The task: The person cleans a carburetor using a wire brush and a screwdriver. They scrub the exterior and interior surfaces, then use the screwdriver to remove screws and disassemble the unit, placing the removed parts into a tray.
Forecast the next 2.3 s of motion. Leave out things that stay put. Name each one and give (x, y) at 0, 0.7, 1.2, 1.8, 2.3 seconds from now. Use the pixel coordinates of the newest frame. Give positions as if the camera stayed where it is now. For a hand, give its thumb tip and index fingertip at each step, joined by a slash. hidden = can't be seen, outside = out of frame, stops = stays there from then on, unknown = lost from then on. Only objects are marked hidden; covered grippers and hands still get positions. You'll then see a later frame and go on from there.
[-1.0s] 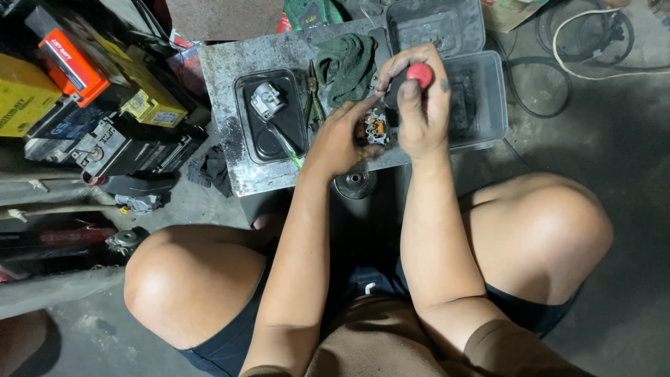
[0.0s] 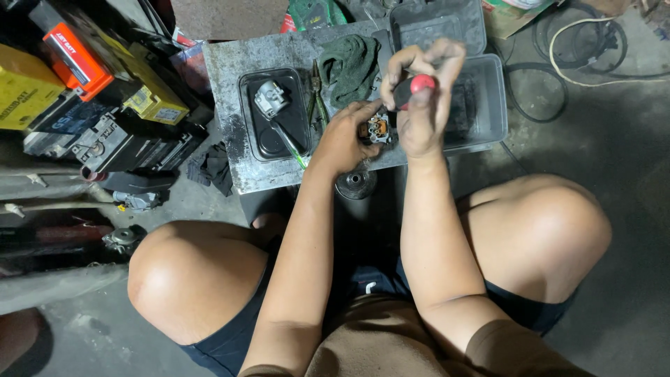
right hand: (420, 88)/(425, 62) (456, 70)/(408, 65) (415, 85)/(429, 75) (459, 74)/(404, 70) (415, 86)/(429, 72)

